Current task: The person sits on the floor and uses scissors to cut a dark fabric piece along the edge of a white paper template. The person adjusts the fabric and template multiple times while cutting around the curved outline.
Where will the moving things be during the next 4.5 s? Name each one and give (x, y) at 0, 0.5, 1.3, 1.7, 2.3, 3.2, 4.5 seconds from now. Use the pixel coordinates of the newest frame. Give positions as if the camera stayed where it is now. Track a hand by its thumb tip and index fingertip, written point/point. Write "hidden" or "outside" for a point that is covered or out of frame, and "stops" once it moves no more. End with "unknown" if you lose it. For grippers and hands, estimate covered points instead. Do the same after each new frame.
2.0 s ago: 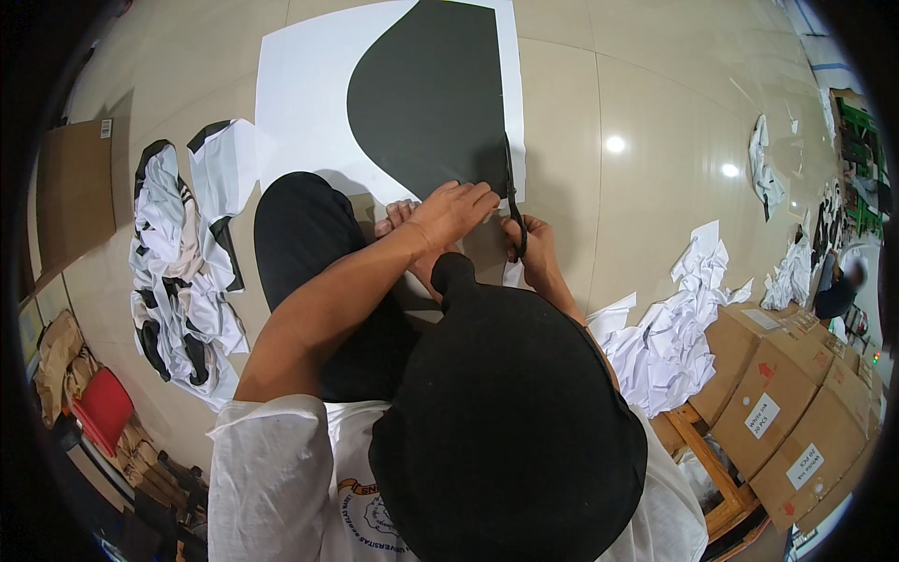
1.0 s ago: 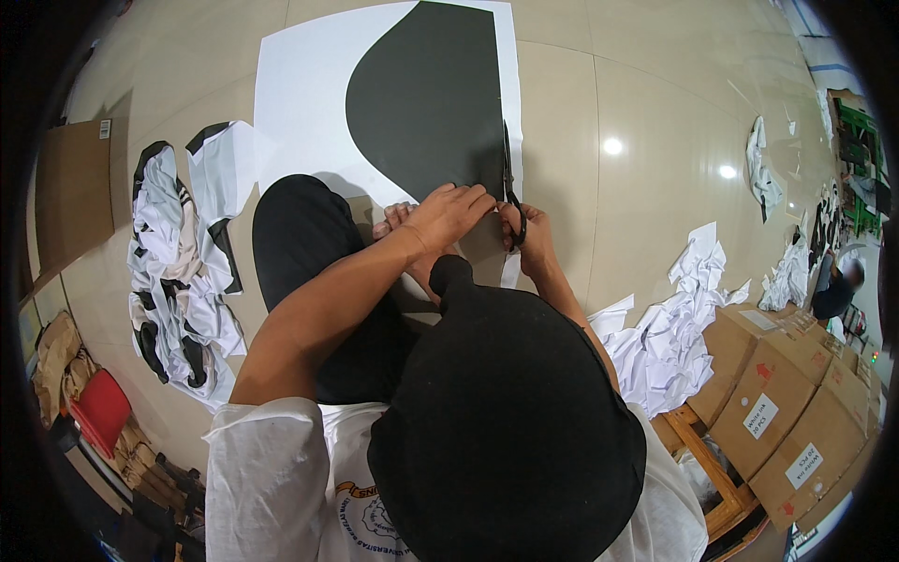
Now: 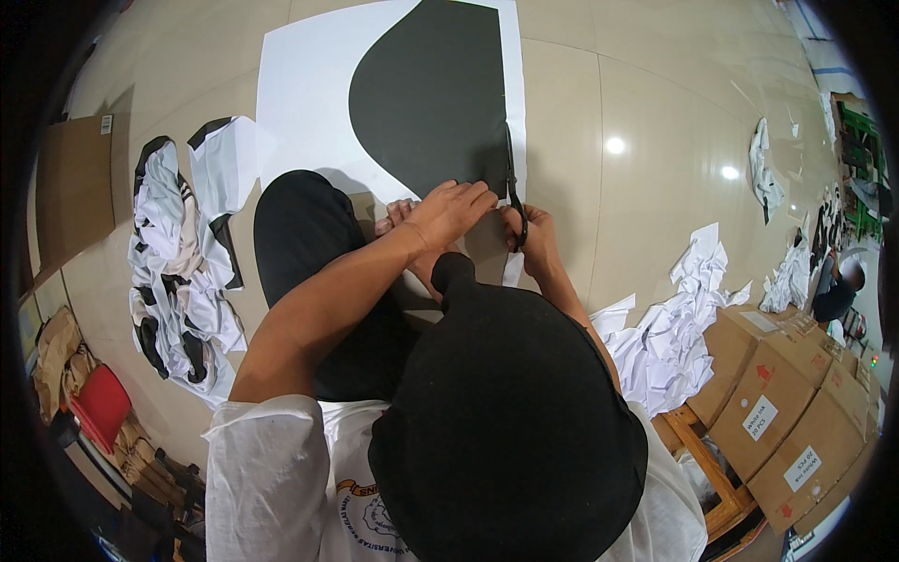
black scissors: (513, 191) (513, 178) (513, 182) (513, 172) (512, 169) (512, 164) (511, 149)
right hand: (503, 208)/(506, 219) (504, 193)/(506, 208) (503, 197)/(507, 210) (502, 186)/(506, 200) (501, 187)/(506, 199) (501, 179)/(507, 194) (499, 164)/(505, 177)

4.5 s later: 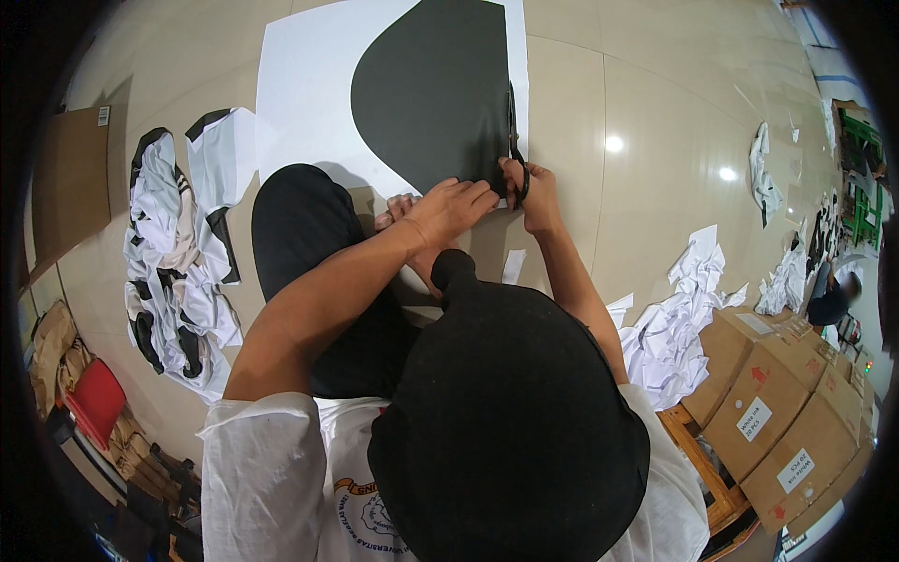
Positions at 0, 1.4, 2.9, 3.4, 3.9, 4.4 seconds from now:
white fabric with dark curved panel: (403, 98) (408, 81) stops
left hand: (483, 213)/(488, 205) (479, 170)/(477, 155) stops
right hand: (502, 161)/(508, 175) (504, 176)/(503, 197) (499, 168)/(503, 187) stops

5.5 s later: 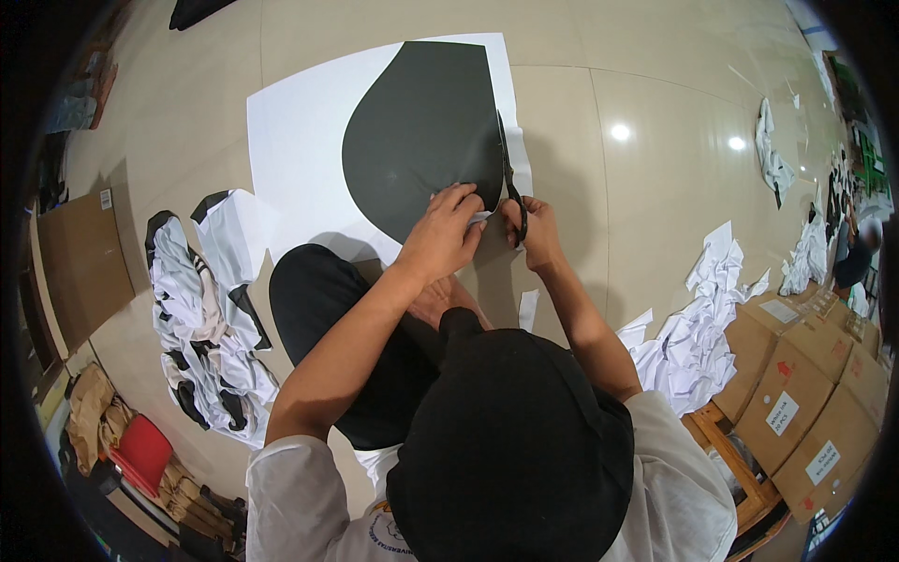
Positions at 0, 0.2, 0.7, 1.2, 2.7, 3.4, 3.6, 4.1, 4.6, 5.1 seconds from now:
black scissors: (511, 184) (511, 183) (510, 186) (510, 180) (509, 173) (507, 164) (507, 165) (506, 156) (504, 148) (503, 148)
right hand: (502, 204)/(507, 216) (501, 204)/(505, 214) (501, 207)/(508, 217) (502, 200)/(507, 212) (501, 194)/(506, 207) (498, 183)/(504, 198) (499, 185)/(504, 200) (498, 175)/(503, 190) (495, 167)/(502, 182) (495, 168)/(501, 182)

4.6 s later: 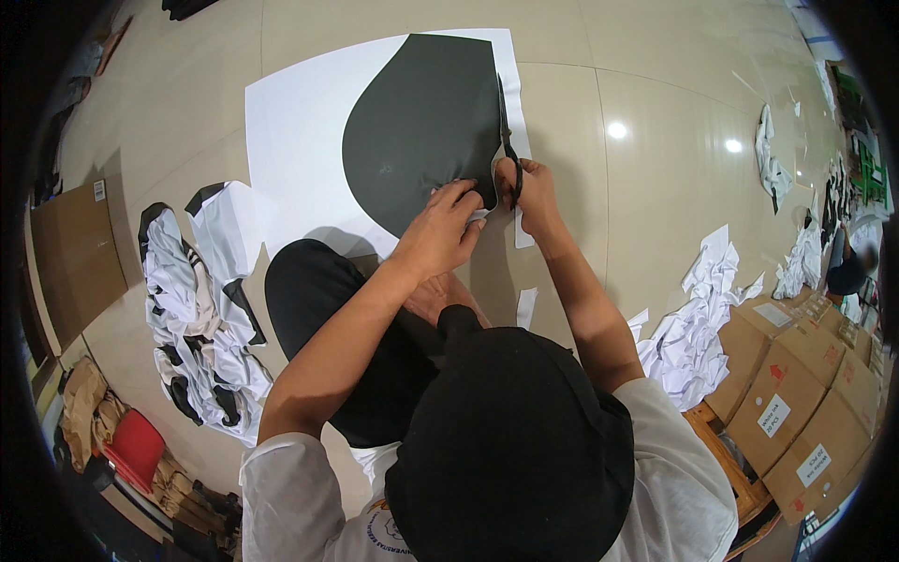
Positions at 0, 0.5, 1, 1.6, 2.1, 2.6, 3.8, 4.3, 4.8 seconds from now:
black scissors: (507, 145) (506, 145) (507, 149) (507, 137) (508, 141) (504, 127) (505, 116) stops
right hand: (497, 164)/(504, 179) (497, 165)/(503, 179) (497, 168)/(503, 181) (497, 153)/(504, 168) (496, 155)/(503, 170) (494, 143)/(501, 159) (495, 131)/(502, 145) (499, 136)/(507, 149) (494, 130)/(501, 141)

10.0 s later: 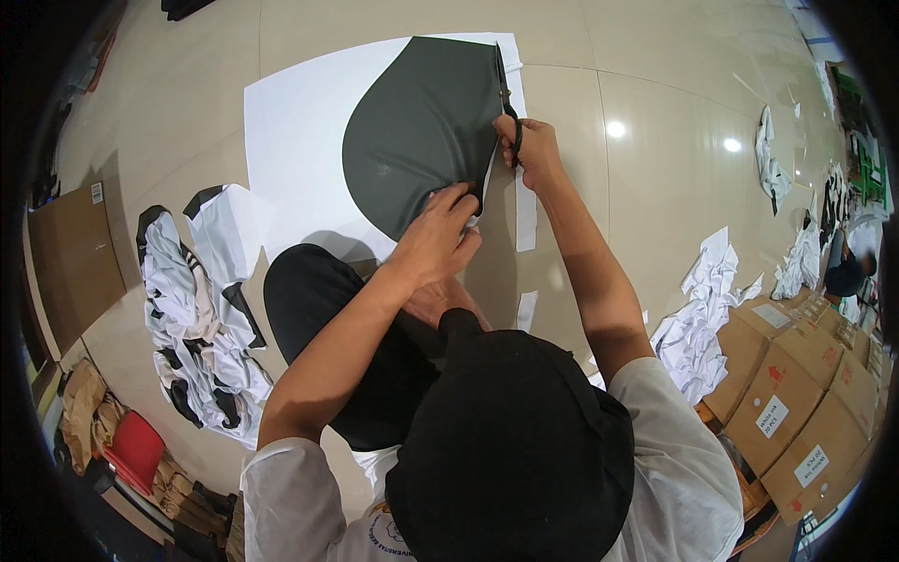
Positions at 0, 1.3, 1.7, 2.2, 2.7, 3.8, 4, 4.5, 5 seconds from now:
black scissors: (507, 105) (629, 214) (621, 253) (591, 352) (581, 351) stops
white fabric with dark curved panel: (391, 143) (393, 159) (395, 155) (446, 119) (483, 125) (470, 128) (470, 153) outside (434, 33)
left hand: (470, 233)/(472, 204) (483, 263)/(488, 245) (437, 181)/(388, 154) (444, 165)/(472, 112) (394, 160)/(368, 128) (383, 145)/(376, 150) (414, 166)/(422, 166) outside (262, 47)/(245, 33)
right hand: (496, 120)/(503, 135) (617, 216)/(614, 236) (592, 297)/(600, 303) (403, 279)/(400, 262) (415, 276)/(408, 264) (596, 166)/(586, 156) (617, 151)/(601, 138) outside (626, 67)/(607, 53)

